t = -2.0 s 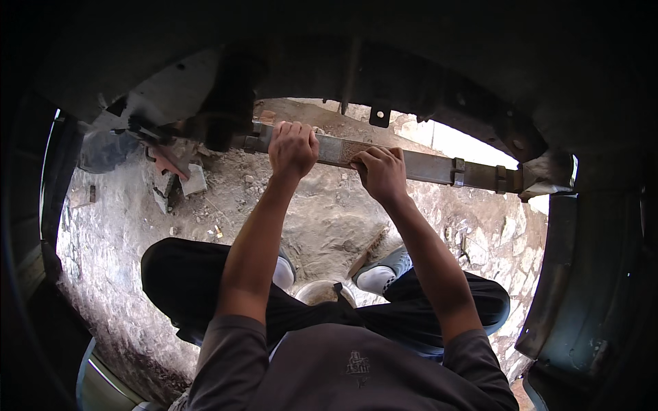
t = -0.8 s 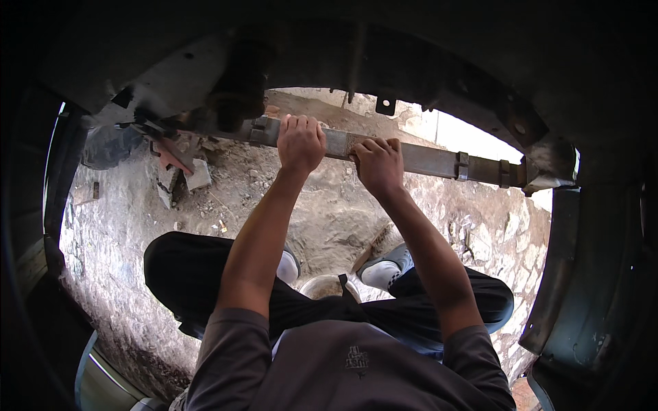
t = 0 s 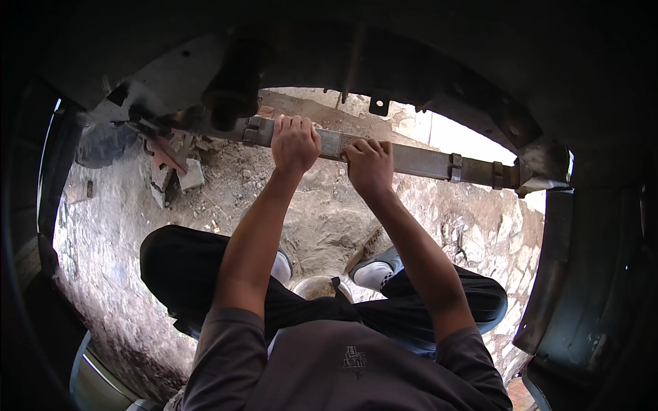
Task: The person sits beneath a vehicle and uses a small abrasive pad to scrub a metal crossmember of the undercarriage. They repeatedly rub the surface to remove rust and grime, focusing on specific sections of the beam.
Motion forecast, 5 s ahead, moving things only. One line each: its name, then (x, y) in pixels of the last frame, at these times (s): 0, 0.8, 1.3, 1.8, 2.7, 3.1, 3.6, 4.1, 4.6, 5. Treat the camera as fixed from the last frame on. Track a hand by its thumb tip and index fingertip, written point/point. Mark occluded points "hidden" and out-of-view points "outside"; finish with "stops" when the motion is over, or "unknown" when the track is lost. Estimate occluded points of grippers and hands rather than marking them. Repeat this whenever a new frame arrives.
small dark reddish-brown abrasive pad: (347, 156) (355, 160) (352, 158) (350, 159) (353, 157) (346, 156) (360, 203) (356, 200) (360, 198) (395, 174)
left hand: (312, 127)/(306, 128) (314, 132)/(307, 121) (316, 134)/(307, 120) (317, 133)/(308, 123) (315, 133)/(307, 122) (316, 134)/(307, 122) (334, 156)/(332, 153) (350, 196)/(352, 190) (354, 192)/(350, 182) (344, 155)/(339, 146)
right hand: (349, 155)/(346, 154) (356, 159)/(353, 157) (354, 158)/(351, 157) (350, 156)/(349, 154) (352, 157)/(351, 155) (346, 156)/(347, 154) (363, 191)/(356, 189) (362, 188)/(355, 184) (361, 191)/(354, 181) (385, 174)/(392, 166)

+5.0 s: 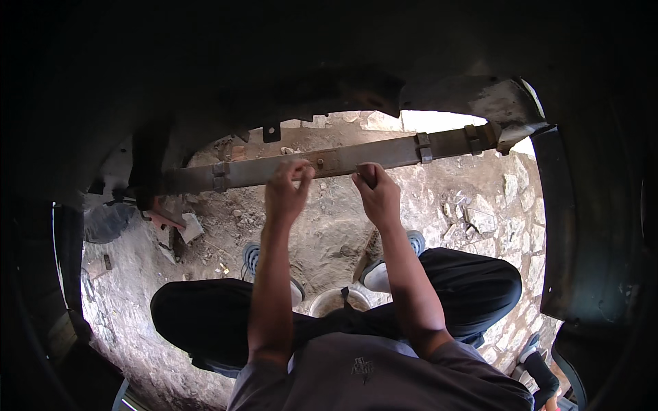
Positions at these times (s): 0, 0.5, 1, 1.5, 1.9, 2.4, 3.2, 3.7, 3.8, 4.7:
small dark reddish-brown abrasive pad: (367, 175) (346, 174) (339, 181) (340, 172) (335, 177) (347, 212) (355, 164) (359, 170) (358, 168) (360, 163)
left hand: (310, 172)/(305, 164) (288, 155)/(282, 155) (289, 156)/(283, 156) (288, 155)/(282, 155) (286, 158)/(279, 156) (282, 158)/(276, 157) (288, 158)/(282, 156) stops
right hand: (356, 177)/(362, 168) (339, 179)/(341, 166) (342, 188)/(340, 166) (338, 177)/(339, 161) (335, 184)/(337, 166) (348, 211)/(347, 193) (362, 181)/(359, 154) (367, 184)/(361, 158) (368, 185)/(361, 158) (369, 180)/(363, 155)

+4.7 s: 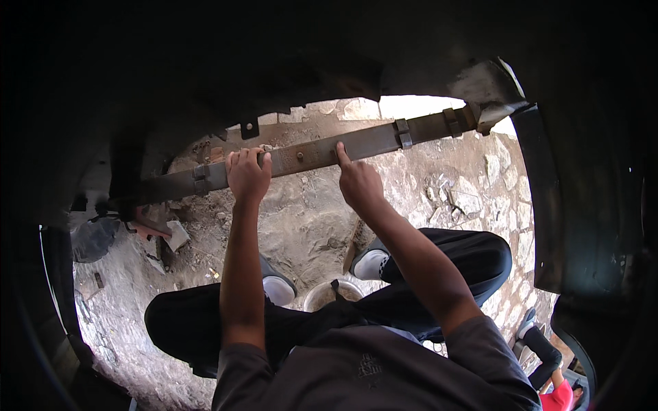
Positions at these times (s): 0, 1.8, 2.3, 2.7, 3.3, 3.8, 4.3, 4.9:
small dark reddish-brown abrasive pad: (339, 154) (344, 164) (342, 153) (342, 161) (339, 194) (330, 185) (316, 165) (320, 154)
left hand: (267, 155)/(260, 152) (266, 158)/(260, 153) (267, 154)/(260, 150) (266, 155)/(258, 151) (268, 157)/(262, 151) (320, 191)/(323, 191) (323, 160)/(310, 164) (332, 151)/(315, 150)
right hand: (350, 170)/(342, 146) (356, 179)/(345, 155) (354, 168)/(344, 143) (354, 175)/(342, 151) (334, 199)/(333, 187) (326, 200)/(331, 174) (340, 194)/(341, 175) (342, 197)/(339, 177)

